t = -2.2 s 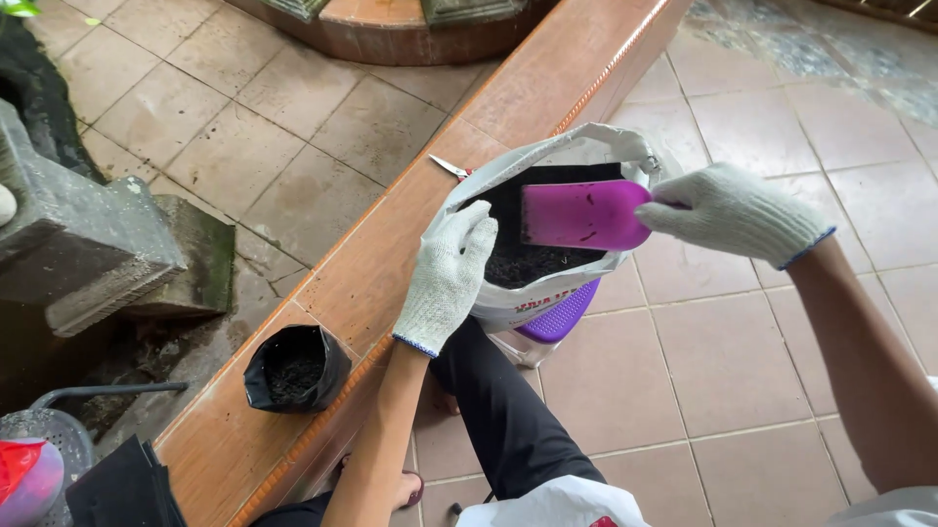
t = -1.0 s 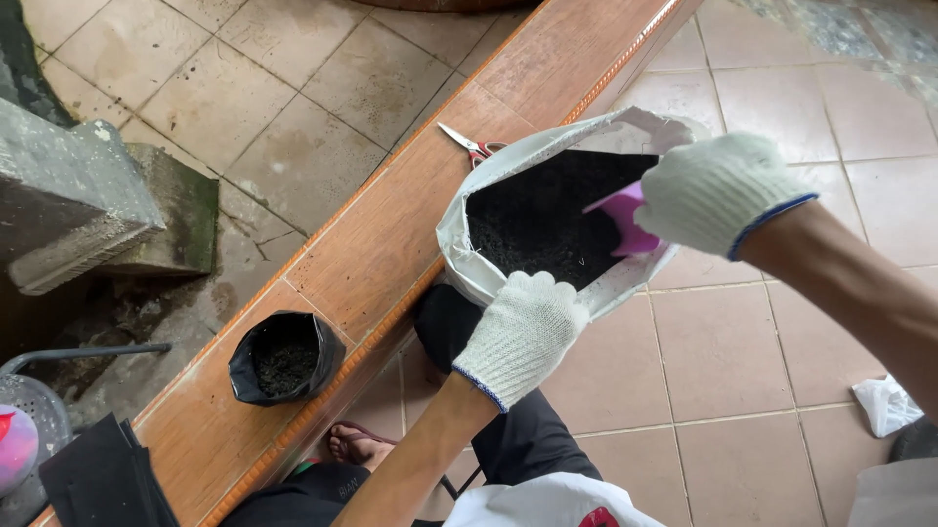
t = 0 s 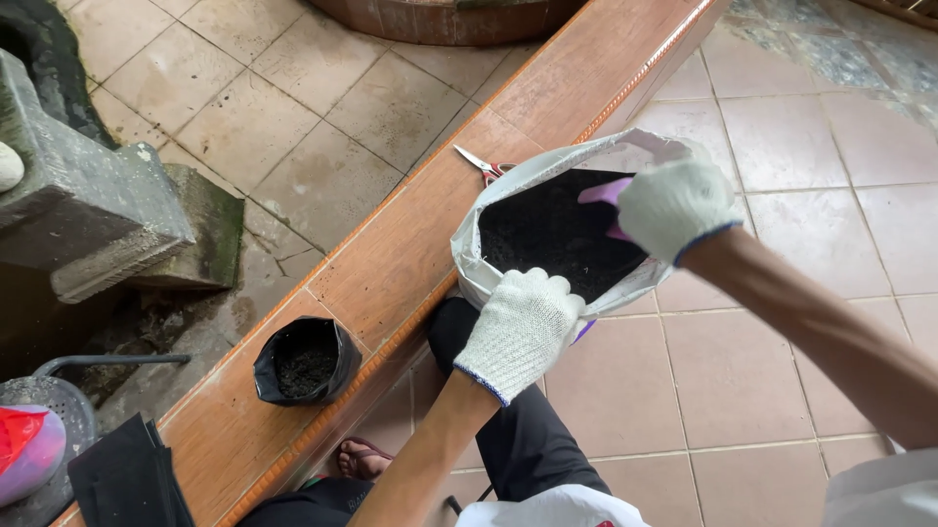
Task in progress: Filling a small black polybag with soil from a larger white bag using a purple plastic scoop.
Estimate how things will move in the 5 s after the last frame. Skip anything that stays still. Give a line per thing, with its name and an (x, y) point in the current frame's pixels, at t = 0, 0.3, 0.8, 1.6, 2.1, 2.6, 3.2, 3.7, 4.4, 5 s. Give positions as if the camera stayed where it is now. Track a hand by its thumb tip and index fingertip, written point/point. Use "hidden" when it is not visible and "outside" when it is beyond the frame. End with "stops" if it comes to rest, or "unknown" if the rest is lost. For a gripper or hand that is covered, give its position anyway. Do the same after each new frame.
purple plastic scoop: (610, 205) (624, 188) (617, 194) (574, 193) (555, 197) (560, 228) (574, 228) (575, 233) (573, 218) (549, 256)
left hand: (555, 305)/(547, 278) (537, 288)/(533, 258) (507, 231)/(512, 205) (492, 243)/(482, 210) (493, 238)/(485, 213) (501, 234)/(485, 221) (508, 247)/(501, 207) (499, 251)/(484, 199) (487, 264)/(482, 197) (484, 263)/(477, 197)
right hand: (614, 232)/(588, 191) (625, 202)/(652, 206) (650, 232)/(658, 239) (611, 206)/(615, 215) (601, 215)/(603, 224) (617, 238)/(611, 245) (630, 244)/(629, 251) (596, 256)/(637, 252) (603, 228)/(626, 232) (587, 257)/(603, 262)

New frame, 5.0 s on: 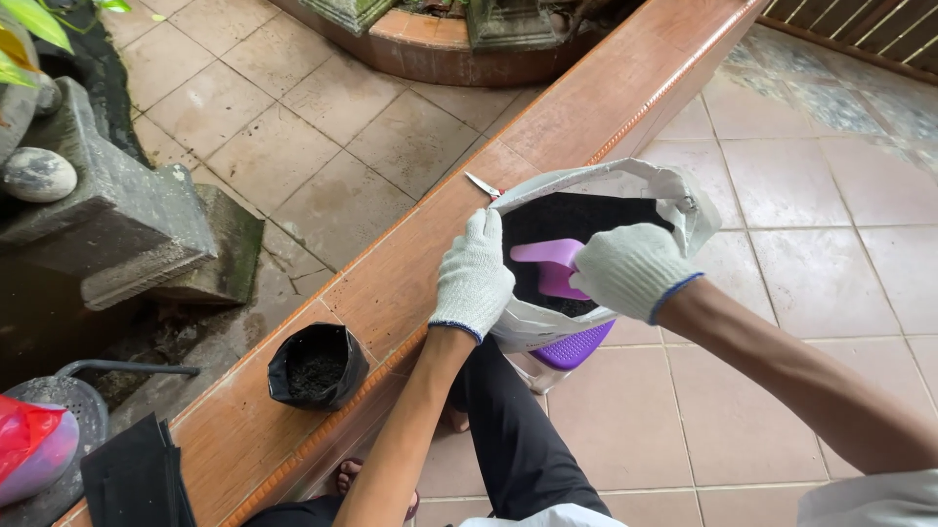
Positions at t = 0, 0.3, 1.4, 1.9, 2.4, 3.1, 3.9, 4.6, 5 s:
purple plastic scoop: (557, 266) (583, 272) (586, 244) (576, 262) (578, 254) (598, 217) (572, 263) (575, 242) (565, 240)
left hand: (497, 272)/(493, 211) (498, 273)/(492, 213) (513, 257)/(498, 195) (513, 253)/(499, 193) (501, 244)/(481, 187) (516, 256)/(505, 200) (507, 251)/(490, 199) stops
right hand: (593, 268)/(608, 273) (619, 268)/(639, 281) (630, 263)/(632, 273) (619, 279)/(627, 283) (615, 261)/(629, 276) (630, 239)/(650, 240) (625, 264)/(636, 276) (595, 250)/(622, 255) (593, 238)/(610, 246)

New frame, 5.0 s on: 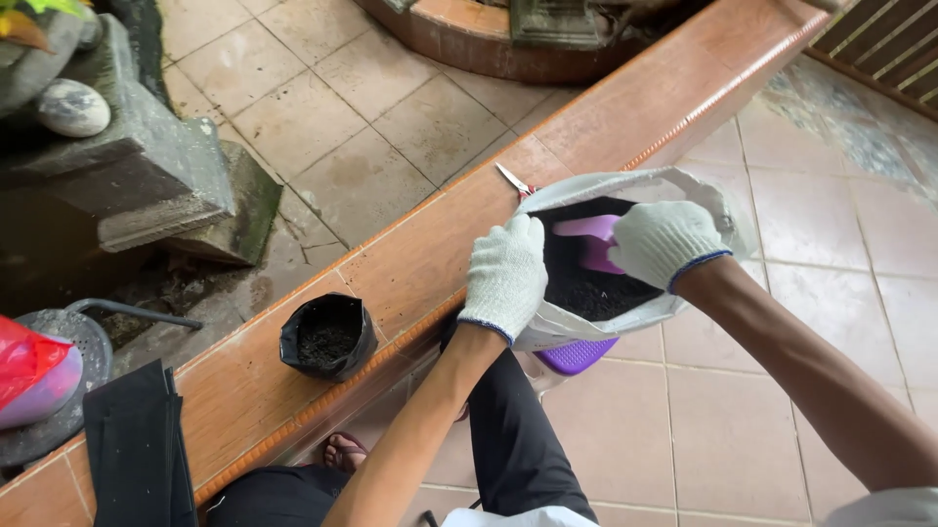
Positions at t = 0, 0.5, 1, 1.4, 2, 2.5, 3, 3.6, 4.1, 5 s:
purple plastic scoop: (594, 240) (593, 250) (588, 247) (601, 238) (599, 245) (588, 245) (620, 211) (594, 239) (603, 241) (607, 231)
right hand: (622, 242)/(638, 252) (639, 263)/(647, 266) (632, 253)/(639, 259) (624, 255)/(649, 257) (624, 248)/(653, 262) (610, 240)/(642, 263) (610, 228)/(593, 206) (624, 260)/(645, 258) (627, 279)/(646, 281) (649, 239)/(654, 253)

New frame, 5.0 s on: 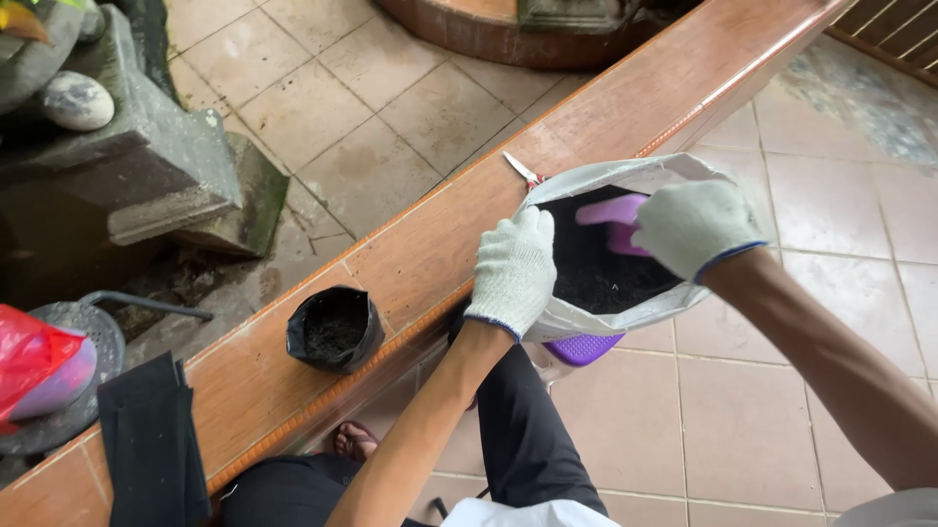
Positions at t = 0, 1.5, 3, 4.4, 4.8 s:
purple plastic scoop: (620, 221) (626, 238) (608, 236) (613, 232) (632, 228)
right hand: (663, 229)/(668, 244) (661, 226)/(696, 252) (635, 229)/(653, 244) (632, 218)/(656, 223) (670, 215)/(703, 235)

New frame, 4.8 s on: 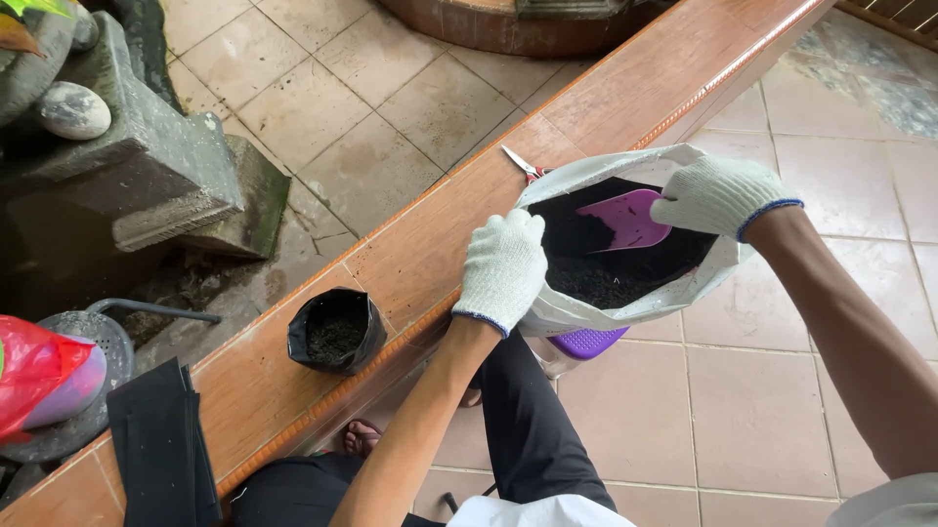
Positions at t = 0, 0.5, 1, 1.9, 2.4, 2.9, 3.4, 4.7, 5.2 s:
purple plastic scoop: (627, 220) (626, 219) (647, 211) (608, 199) (417, 250) (328, 292) (335, 309) (331, 313) (360, 307)
right hand: (665, 205)/(700, 224) (675, 209)/(712, 212) (695, 207)/(736, 214) (655, 188)/(704, 205) (448, 232)/(497, 240) (353, 270)/(397, 273) (349, 295)/(381, 290) (358, 301)/(387, 295) (393, 293)/(437, 286)

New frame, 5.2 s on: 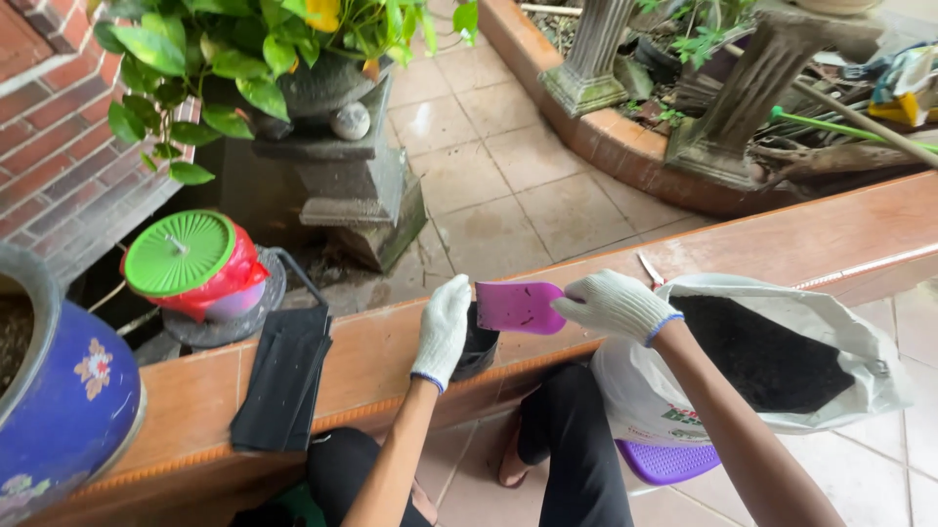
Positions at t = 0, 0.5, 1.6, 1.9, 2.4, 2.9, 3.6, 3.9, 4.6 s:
purple plastic scoop: (522, 306) (665, 315) (821, 362) (821, 334) (800, 338) (788, 333) (769, 328) stops
left hand: (468, 286)/(464, 275) (609, 275)/(611, 262) (693, 317)/(700, 306) (684, 325)/(682, 298) (673, 330)/(664, 296) (685, 324)/(669, 297) (694, 313)/(679, 296) (695, 308)/(682, 294) (695, 296)/(690, 291)
right hand: (554, 304)/(586, 315) (718, 323)/(737, 349) (885, 374)/(911, 408) (855, 333)/(880, 366) (835, 345)/(840, 360) (808, 336)/(824, 354) (784, 327)/(801, 341) (800, 323)/(815, 347) (799, 328)/(843, 361)

